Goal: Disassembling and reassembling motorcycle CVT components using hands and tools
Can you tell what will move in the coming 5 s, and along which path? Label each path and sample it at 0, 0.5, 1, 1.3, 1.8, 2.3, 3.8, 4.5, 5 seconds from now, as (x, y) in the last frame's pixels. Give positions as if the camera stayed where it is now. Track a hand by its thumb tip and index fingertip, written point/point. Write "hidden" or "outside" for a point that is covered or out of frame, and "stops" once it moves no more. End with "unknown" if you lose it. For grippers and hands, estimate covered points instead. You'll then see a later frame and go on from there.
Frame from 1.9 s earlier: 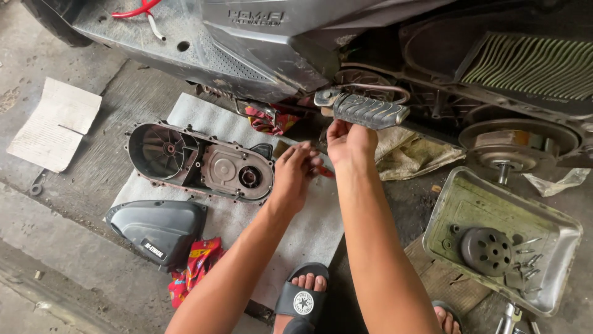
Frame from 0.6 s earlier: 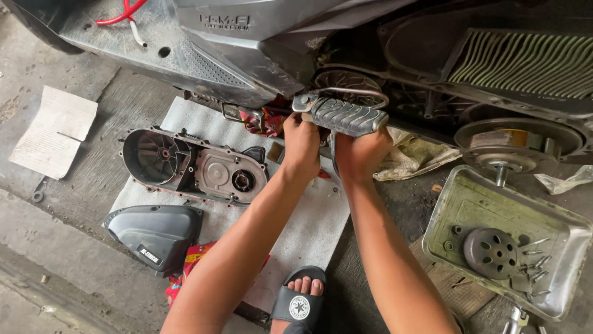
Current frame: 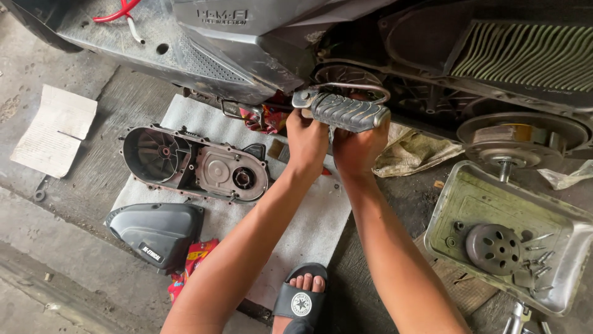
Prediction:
left hand: (322, 106)/(325, 109) (328, 106)/(327, 107) (340, 103)/(340, 105) (335, 94)/(328, 104) (336, 102)/(337, 108) (339, 103)/(338, 109) (304, 134)/(309, 140) (306, 224)/(299, 213) (296, 228)/(293, 215)
right hand: (349, 110)/(352, 107) (342, 120)/(345, 116) (368, 156)/(365, 149) (358, 163)/(357, 159) (366, 157)/(365, 149) (359, 124)/(358, 113) (341, 122)/(349, 128) (348, 113)/(353, 117) (345, 139)/(351, 147)

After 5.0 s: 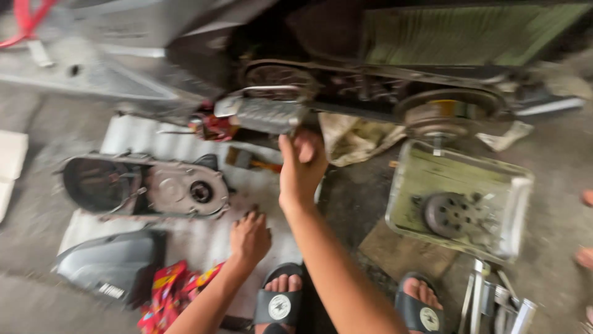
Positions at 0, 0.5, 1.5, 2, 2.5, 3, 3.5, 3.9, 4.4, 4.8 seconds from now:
silver hex nut: (417, 199) (440, 216) (401, 194) (385, 185) hidden hidden hidden hidden hidden hidden
left hand: (267, 235)/(262, 222) (263, 241)/(260, 224) (262, 244)/(263, 228) (277, 256)/(269, 234) (287, 182)/(287, 179) (286, 160)/(287, 157) (290, 150)/(291, 146) (290, 138)/(291, 133) (280, 121)/(281, 116) (280, 115)/(281, 110)
right hand: (285, 141)/(292, 147) (437, 215)/(434, 206) (417, 194)/(423, 192) (394, 190)/(388, 177) (291, 113)/(295, 112) (286, 112)/(289, 112) (290, 113)/(290, 116) (290, 120)/(287, 127) (287, 122)/(284, 125) (370, 169)/(365, 159)

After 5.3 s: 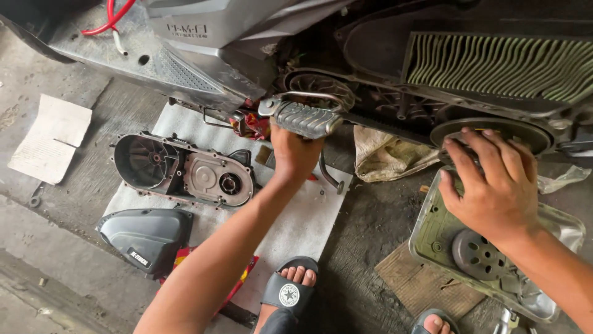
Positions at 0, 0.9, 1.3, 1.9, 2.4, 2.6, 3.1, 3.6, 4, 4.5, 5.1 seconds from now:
left hand: (309, 123)/(309, 120) (298, 128)/(280, 107) (304, 126)/(296, 116) (306, 118)/(309, 121) (298, 120)/(303, 121) (295, 120)/(300, 123) (263, 130)/(267, 136) (271, 135)/(274, 144) (286, 130)/(289, 143) (391, 163)/(385, 178) (455, 175)/(447, 195)
right hand: (449, 162)/(450, 138) (451, 160)/(453, 138) (451, 157)/(454, 137) (449, 159)/(452, 139) (449, 158)/(452, 137) (446, 157)/(450, 137) (444, 158)/(449, 137) (443, 160)/(448, 139) (450, 160)/(454, 140) (473, 185)/(479, 174) (464, 262)/(497, 247)

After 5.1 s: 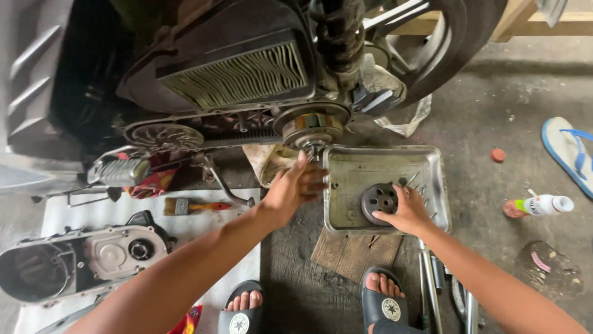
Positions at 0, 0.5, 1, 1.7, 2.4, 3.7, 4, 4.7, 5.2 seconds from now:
round perforated clutch bell: (380, 203) (379, 203) (376, 203) (337, 231) (326, 205) (318, 182) (323, 169) (321, 143) (319, 133)
left hand: (304, 151)/(319, 166) (311, 134)/(328, 155) (313, 207)/(304, 202) (321, 251)/(319, 223) (308, 224)/(301, 204) (288, 193)/(291, 176) (298, 181)/(296, 158) (307, 160)/(289, 134) (302, 148)/(285, 125)
right hand: (374, 211)/(395, 186) (366, 218)/(395, 184) (392, 197)/(371, 187) (353, 259)/(331, 228) (343, 228)/(357, 212) (342, 195)/(346, 190) (339, 184)/(348, 168) (338, 160)/(359, 127) (340, 148)/(354, 126)

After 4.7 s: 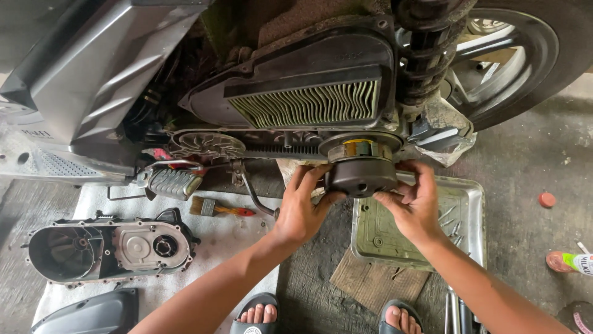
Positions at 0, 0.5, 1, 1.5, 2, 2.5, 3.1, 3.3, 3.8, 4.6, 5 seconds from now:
round perforated clutch bell: (361, 176) (359, 165) (358, 157) (351, 158) stops
small metal nut: (378, 240) (378, 240) (378, 240) (378, 240) (375, 239) (373, 238) hidden hidden hidden hidden (361, 199)
thin metal washer: hidden hidden hidden hidden hidden hidden (353, 193) (351, 184) (353, 177) hidden hidden
left hand: (345, 192)/(331, 163) (341, 178)/(327, 153) (341, 169)/(320, 156) (339, 204)/(340, 177) (310, 261)/(312, 256) (314, 257)/(315, 248) (346, 197)/(350, 200) (348, 189)/(352, 194) (348, 177)/(353, 188) (364, 181)/(367, 185) (335, 205)/(343, 205)
right hand: (373, 192)/(400, 161) (377, 179)/(393, 159) (374, 170)/(390, 161) (366, 180)/(375, 180) (387, 241)/(384, 234) (372, 245)/(370, 234) (363, 193)/(365, 192) (359, 188)/(358, 185) (363, 181)/(364, 181) (363, 209)/(368, 199) (356, 202)/(365, 193)

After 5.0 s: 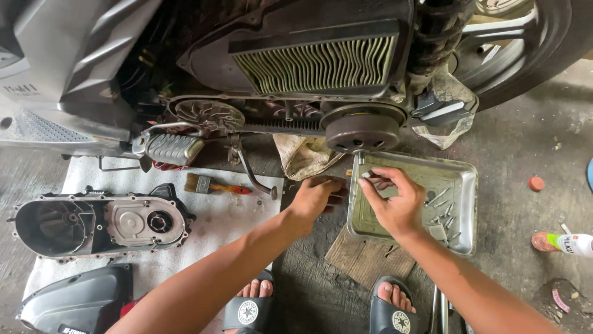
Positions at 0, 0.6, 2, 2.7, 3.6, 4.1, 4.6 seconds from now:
small metal nut: (367, 174) (355, 154) stops
left hand: (338, 182)/(346, 183) (342, 148)/(354, 162) (325, 147)/(332, 149) (317, 145)/(328, 149) (309, 145)/(323, 147) (314, 141)/(332, 144) (314, 141)/(329, 145)
right hand: (361, 178)/(371, 169) (351, 160)/(363, 154) (367, 182)/(362, 155) (366, 182)/(358, 162) (365, 181)/(362, 168) (365, 181)/(360, 164) (367, 182)/(359, 157)

